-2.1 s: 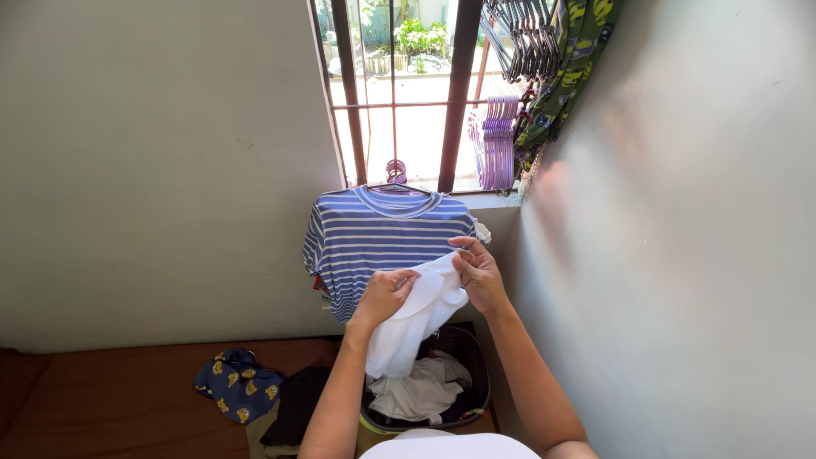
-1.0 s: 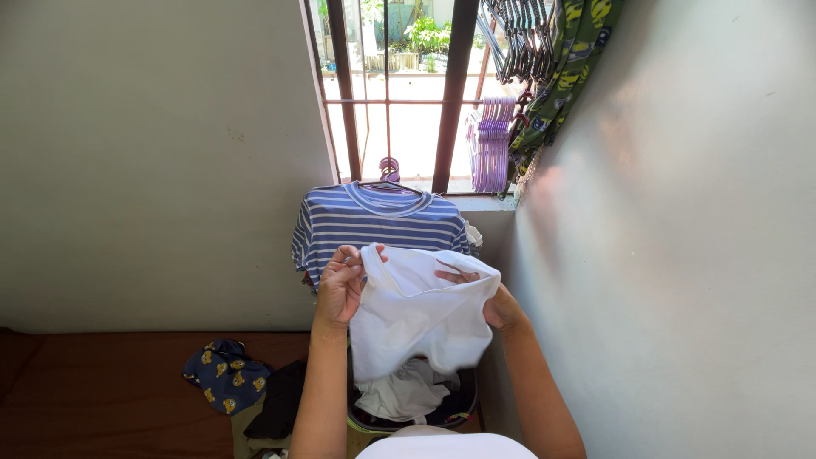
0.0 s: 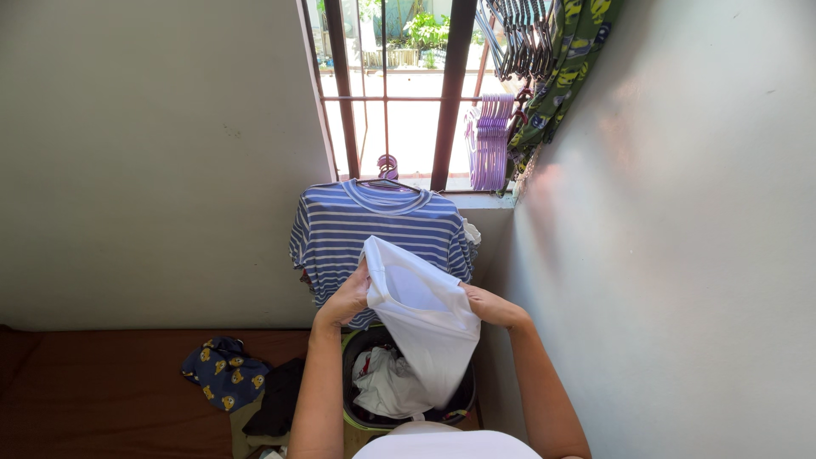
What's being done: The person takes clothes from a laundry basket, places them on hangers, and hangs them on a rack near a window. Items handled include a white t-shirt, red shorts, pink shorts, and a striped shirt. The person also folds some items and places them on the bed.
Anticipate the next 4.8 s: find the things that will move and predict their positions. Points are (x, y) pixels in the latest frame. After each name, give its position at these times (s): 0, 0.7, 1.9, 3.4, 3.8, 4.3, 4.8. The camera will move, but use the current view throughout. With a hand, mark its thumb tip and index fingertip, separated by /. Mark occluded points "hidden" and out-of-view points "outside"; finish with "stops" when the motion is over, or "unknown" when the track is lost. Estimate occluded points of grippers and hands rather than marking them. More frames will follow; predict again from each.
white sleeveless shirt: (427, 316) (425, 283) (422, 291) (415, 327) (415, 314) (413, 279) (401, 290)
left hand: (394, 293)/(381, 245) (370, 268)/(371, 241) (383, 276)/(398, 283) (397, 285)/(392, 268) (413, 310)/(406, 290) (373, 280)/(373, 278) (351, 276)/(371, 264)
right hand: (457, 298)/(441, 285) (487, 258)/(469, 238) (460, 267)/(464, 241) (439, 272)/(433, 269) (438, 272)/(430, 275) (445, 275)/(448, 253) (435, 267)/(431, 260)

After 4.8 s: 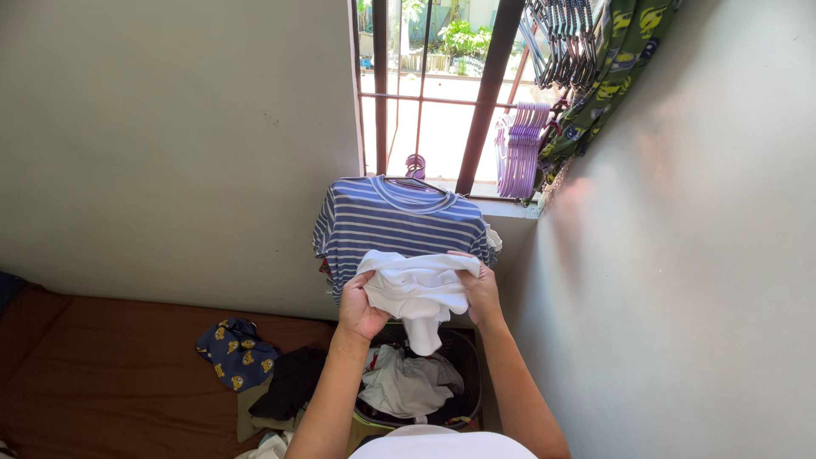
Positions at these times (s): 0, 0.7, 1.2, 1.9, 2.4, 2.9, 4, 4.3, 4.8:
white sleeveless shirt: (418, 287) (406, 289) (429, 308) (425, 299) (442, 283) (429, 293) (402, 304) (396, 306) (388, 293)
left hand: (371, 268)/(392, 258) (395, 294)/(406, 267) (422, 318)/(438, 291) (389, 288)/(389, 266) (349, 270)/(354, 269) (364, 264)/(382, 256) (379, 305)/(372, 310) (348, 288)/(337, 282) (337, 280)/(325, 281)
right hand: (454, 267)/(450, 260) (438, 285)/(433, 274) (421, 299)/(411, 290) (467, 290)/(444, 268) (527, 283)/(529, 265) (496, 282)/(491, 269) (482, 263)/(481, 264) (484, 267)/(482, 268) (479, 271)/(477, 272)

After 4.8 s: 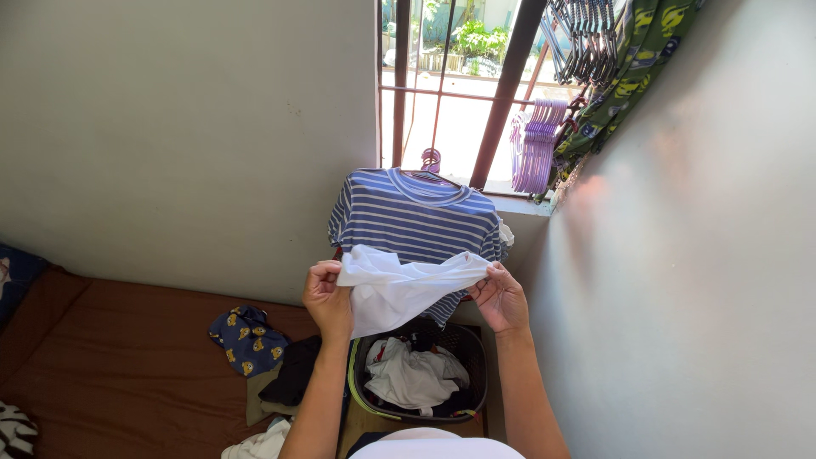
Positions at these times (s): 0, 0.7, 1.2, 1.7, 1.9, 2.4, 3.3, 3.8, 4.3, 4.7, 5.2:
white sleeveless shirt: (403, 286) (435, 309) (424, 291) (456, 318) (442, 302) (439, 277) (404, 274) (404, 275) (392, 268) (392, 272) (410, 288)
purple plastic hanger: hidden hidden hidden hidden hidden hidden hidden (522, 144) (537, 175) (468, 238) (459, 244)
left hand: (354, 271)/(342, 271) (402, 334)/(407, 332) (393, 279)/(399, 285) (416, 301)/(395, 303) (395, 266)/(380, 274) (384, 244)/(393, 225) (401, 223)/(405, 215) (394, 223)/(399, 217) (381, 216)/(388, 210) (379, 217)/(387, 207) (409, 230)/(407, 228)
right hand: (493, 268)/(492, 268) (511, 257)/(506, 259) (513, 257)/(509, 259) (526, 250)/(525, 253) (527, 251)/(523, 253) (498, 267)/(494, 239) (509, 182)/(524, 174) (521, 172)/(532, 163) (565, 193)/(565, 194) (533, 257)/(533, 252) (511, 252)/(514, 243)

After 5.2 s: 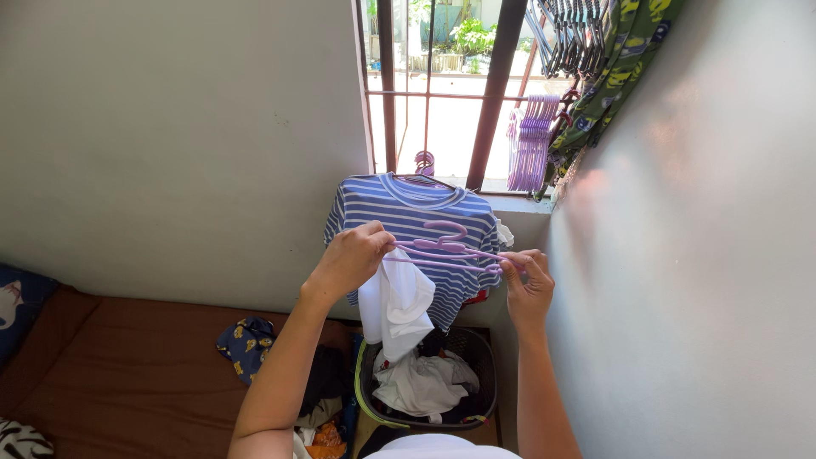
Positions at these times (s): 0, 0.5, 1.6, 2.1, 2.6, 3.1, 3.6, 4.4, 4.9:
white sleeveless shirt: (395, 303) (385, 306) (409, 298) (413, 308) (401, 291) (414, 309) (417, 297) (417, 292) (414, 285)
purple plastic hanger: (444, 256) (444, 236) (400, 256) (407, 268) (411, 258) (424, 255) (420, 257) (431, 240) (414, 236)
left hand: (391, 244)/(389, 243) (383, 246)/(385, 240) (357, 263)/(361, 254) (359, 273)/(367, 264) (371, 261)/(370, 253) (356, 253)/(353, 248) (329, 238)/(336, 243) (353, 289)/(341, 291) (374, 315)/(372, 303)
right hand: (498, 261)/(501, 251) (404, 309)/(405, 288) (471, 264)/(477, 262) (477, 259)/(484, 258) (472, 255)/(470, 244) (487, 249)/(487, 249) (488, 249)/(487, 247) (499, 243)/(503, 248) (482, 241)/(486, 247)

